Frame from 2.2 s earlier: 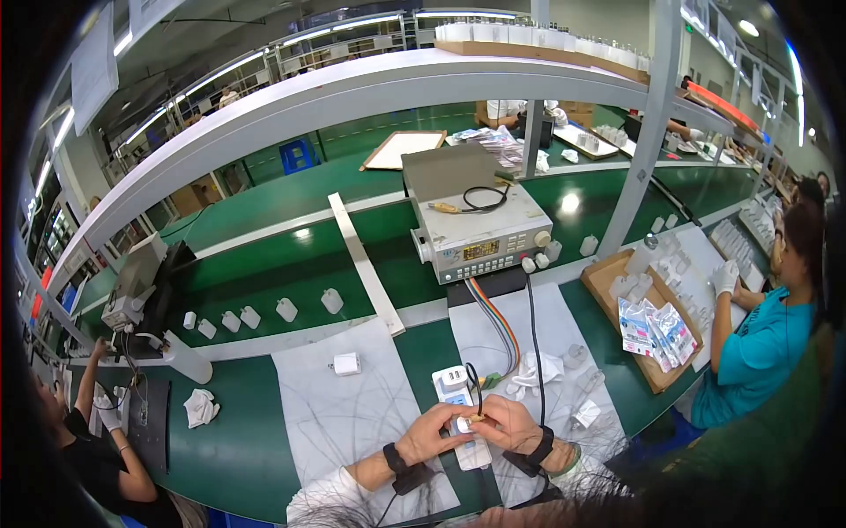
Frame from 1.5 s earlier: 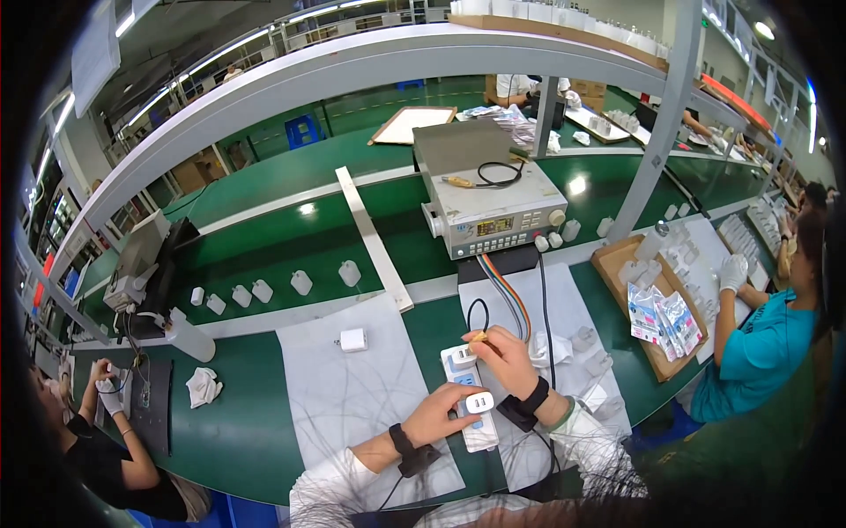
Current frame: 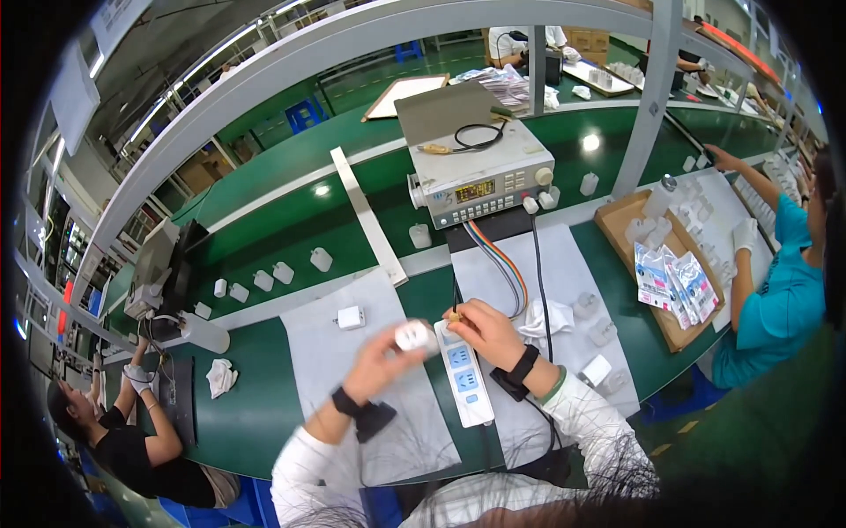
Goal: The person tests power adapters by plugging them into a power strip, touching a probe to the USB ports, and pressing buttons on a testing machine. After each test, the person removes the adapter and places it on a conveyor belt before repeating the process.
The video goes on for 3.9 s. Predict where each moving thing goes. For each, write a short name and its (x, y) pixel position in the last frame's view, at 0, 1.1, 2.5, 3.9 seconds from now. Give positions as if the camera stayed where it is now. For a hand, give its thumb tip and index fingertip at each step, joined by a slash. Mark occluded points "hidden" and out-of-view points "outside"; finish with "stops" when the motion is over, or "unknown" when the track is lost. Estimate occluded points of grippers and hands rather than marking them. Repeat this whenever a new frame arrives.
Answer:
yellow-tipped test probe with black cable: (453, 315) (456, 318) (467, 383) (484, 347)
white USB power adapter: (447, 330) (448, 334) (419, 247) hidden
white USB power adapter: (414, 338) (462, 383) stops
left hand: (420, 354)/(417, 325) (450, 346)/(444, 321) (355, 249)/(355, 232) (469, 396)/(469, 371)
right hand: (451, 328)/(455, 316) (452, 327)/(454, 317) (462, 395)/(461, 380) (470, 358)/(472, 351)

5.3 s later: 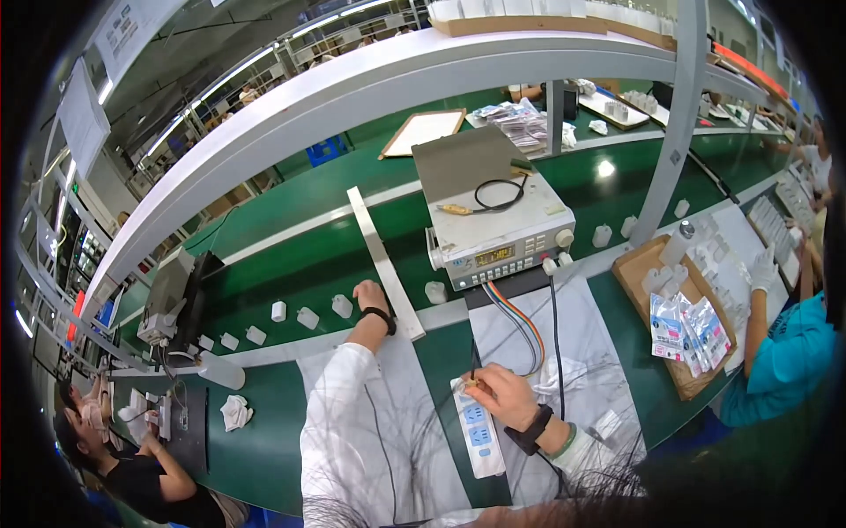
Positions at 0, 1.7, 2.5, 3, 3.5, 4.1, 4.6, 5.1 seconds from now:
yellow-tipped test probe with black cable: (471, 381) (495, 424) (492, 432) (493, 426) (491, 428) (494, 424) (486, 368) (476, 376)
white USB power adapter: (463, 388) (465, 383) (448, 292) (448, 292) (448, 292) hidden hidden hidden
white USB power adapter: (479, 432) (479, 432) (479, 432) (479, 432) (479, 432) (479, 432) (488, 431) (435, 297)
white USB power adapter: (341, 306) (341, 306) (382, 321) (403, 328) (466, 378) (464, 387) stops
left hand: (377, 299)/(371, 292) (474, 395)/(474, 370) (400, 286)/(401, 276) (408, 331)/(403, 306) (466, 386)/(462, 364) (471, 416)/(470, 388) (489, 441)/(494, 417) (436, 305)/(433, 285)
right hand: (468, 390)/(472, 377) (489, 433)/(490, 422) (484, 442)/(486, 428) (484, 437)/(487, 422) (483, 438)/(486, 424) (486, 433)/(489, 421) (478, 377)/(478, 369) (470, 384)/(469, 373)

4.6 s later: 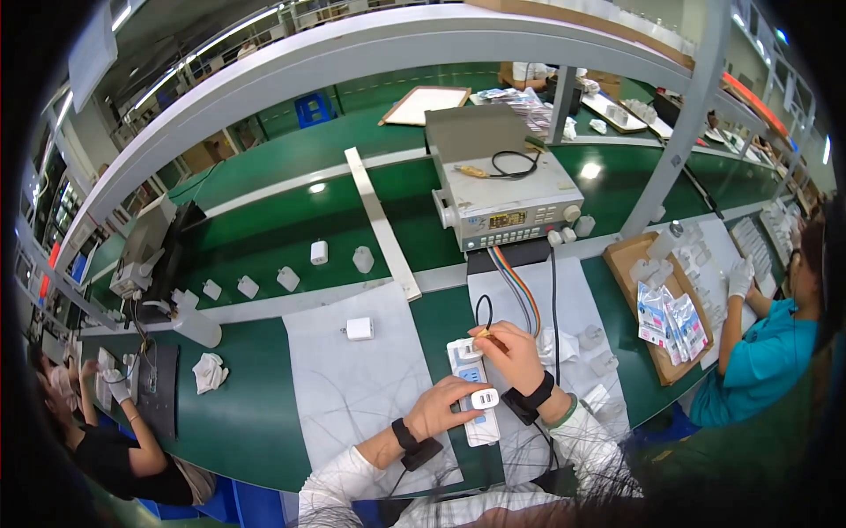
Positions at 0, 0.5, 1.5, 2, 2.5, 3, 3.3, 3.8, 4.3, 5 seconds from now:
yellow-tipped test probe with black cable: (484, 334) (473, 342) (464, 341) (468, 343) (499, 364) (490, 394) (487, 398) (480, 403) (482, 396) (482, 394)
white USB power adapter: (484, 399) (436, 259) (459, 252) (459, 252) hidden hidden hidden hidden hidden hidden
white USB power adapter: (465, 351) (465, 351) (465, 351) (465, 351) (468, 346) (443, 285) (444, 271) (446, 252) (446, 252) hidden
white USB power adapter: (362, 259) (362, 259) (467, 379) (487, 398) stops
white USB power adapter: (319, 252) (319, 252) (319, 252) (319, 252) (319, 252) (319, 252) (319, 252) (402, 302) (471, 340) (479, 346)
left hand: (480, 412)/(486, 387) (431, 270)/(430, 249) (460, 393)/(456, 373) (470, 406)/(466, 382) (465, 364)/(465, 337) (447, 301)/(442, 267) (436, 253)/(430, 239) (360, 238)/(356, 230) (454, 354)/(457, 325) (461, 364)/(474, 328)
right hand: (477, 343)/(475, 335) (466, 350)/(466, 339) (466, 350)/(463, 337) (466, 350)/(465, 337) (491, 373)/(485, 364) (483, 404)/(482, 390) (481, 405)/(477, 392) (477, 412)/(473, 398) (478, 408)/(475, 392) (478, 407)/(475, 391)

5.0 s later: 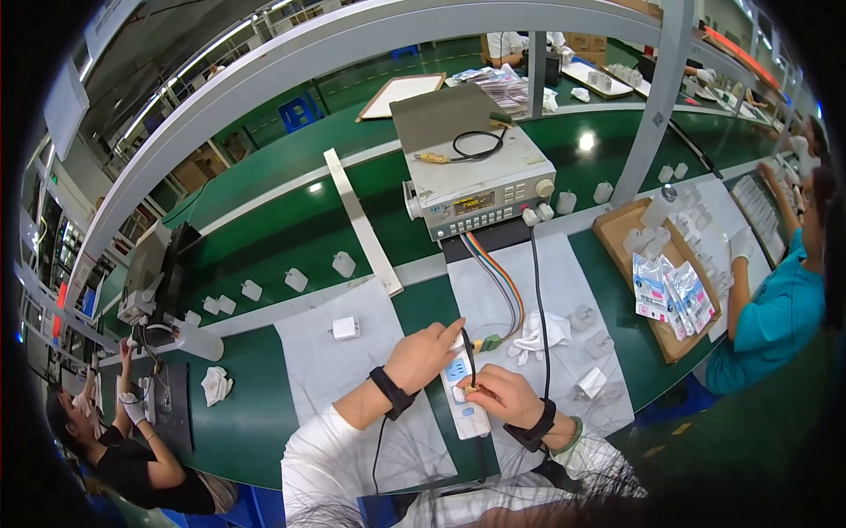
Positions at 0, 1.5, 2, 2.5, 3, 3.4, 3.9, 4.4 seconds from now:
yellow-tipped test probe with black cable: (471, 388) (457, 338) (447, 343) (450, 335) (452, 337) (470, 364) (477, 388) (476, 390)
white USB power adapter: (460, 392) (409, 242) (431, 247) (431, 247) (431, 247) hidden hidden hidden
white USB power adapter: (456, 341) (444, 345) (444, 345) (444, 345) (444, 345) (450, 340) (419, 262) (428, 245)
white USB power adapter: (344, 264) (344, 264) (397, 327) (448, 381) (464, 393) stops
left hand: (450, 358)/(460, 320) (414, 251)/(415, 234) (362, 255)/(358, 247) (450, 397)/(450, 368) (447, 379)/(446, 349) (453, 354)/(451, 328) (423, 282)/(422, 250) (392, 247)/(393, 238)
right hand: (468, 401)/(464, 385) (454, 346)/(451, 333) (449, 350)/(446, 338) (450, 344)/(448, 332) (451, 345)/(451, 332) (466, 372)/(466, 362) (472, 397)/(470, 383) (469, 403)/(466, 389)

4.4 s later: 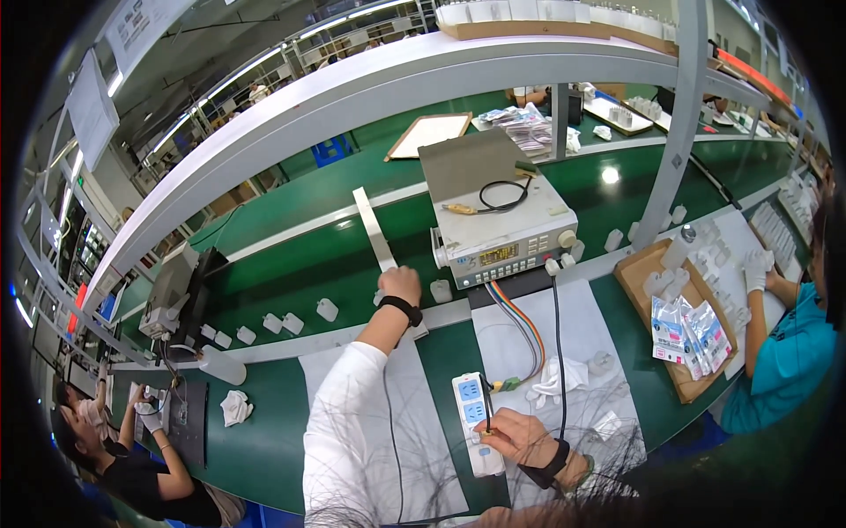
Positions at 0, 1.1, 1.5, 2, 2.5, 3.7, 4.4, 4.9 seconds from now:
yellow-tipped test probe with black cable: (488, 430) (482, 428) (500, 408) (473, 374) (468, 380) (464, 377) (486, 422) (478, 431)
white USB power adapter: (481, 433) (481, 433) (479, 430) (443, 397) (436, 290) hidden hidden hidden
white USB power adapter: hidden (462, 385) (460, 386) (460, 386) (460, 386) (460, 386) (464, 383) (427, 289)
white USB power adapter: (326, 310) (326, 310) (326, 310) (326, 310) (326, 310) (481, 436) (472, 435) (472, 435)
left hand: (410, 287)/(411, 278) (466, 395)/(461, 372) (481, 442)/(481, 418) (456, 414)/(450, 382) (428, 288)/(426, 279) (472, 446)/(475, 421) (467, 394)/(465, 370) (423, 290)/(425, 274)
right hand: (481, 442)/(479, 429) (479, 437)/(477, 424) (488, 414)/(484, 402) (469, 382)/(468, 373) (466, 389)/(467, 378) (464, 386)/(466, 371) (483, 431)/(482, 421) (478, 442)/(476, 428)

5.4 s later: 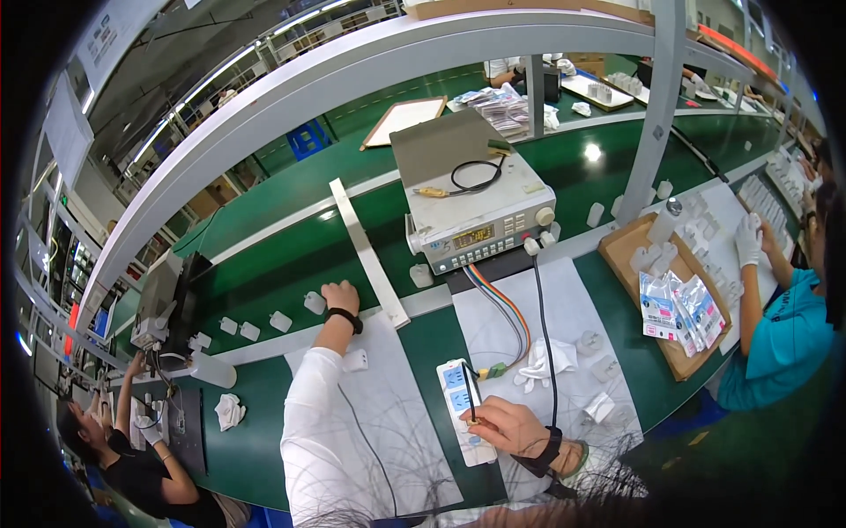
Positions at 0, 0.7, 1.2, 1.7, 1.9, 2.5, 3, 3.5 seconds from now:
yellow-tipped test probe with black cable: (473, 421) (475, 415) (478, 414) (473, 354) (465, 360) (464, 367) (468, 360) (461, 360)
white USB power adapter: (467, 422) (467, 422) (466, 422) (474, 419) (430, 380) (425, 275) stops
white USB power adapter: (363, 340) (456, 366) stops
white USB power adapter: (315, 302) (315, 302) (315, 302) (315, 302) (315, 302) (359, 327) (391, 343) (472, 422)
left hand: (348, 300)/(347, 292) (457, 378)/(454, 351) (467, 422)/(468, 391) (477, 429)/(481, 404) (446, 395)/(442, 363) (386, 275)/(385, 272) (408, 356)/(402, 325) (475, 428)/(477, 397)
right hand: (471, 433)/(469, 417) (474, 426)/(471, 410) (477, 423)/(473, 409) (470, 364)/(467, 355) (463, 369)/(462, 356) (466, 374)/(461, 361) (466, 371)/(460, 359) (460, 370)/(458, 355)

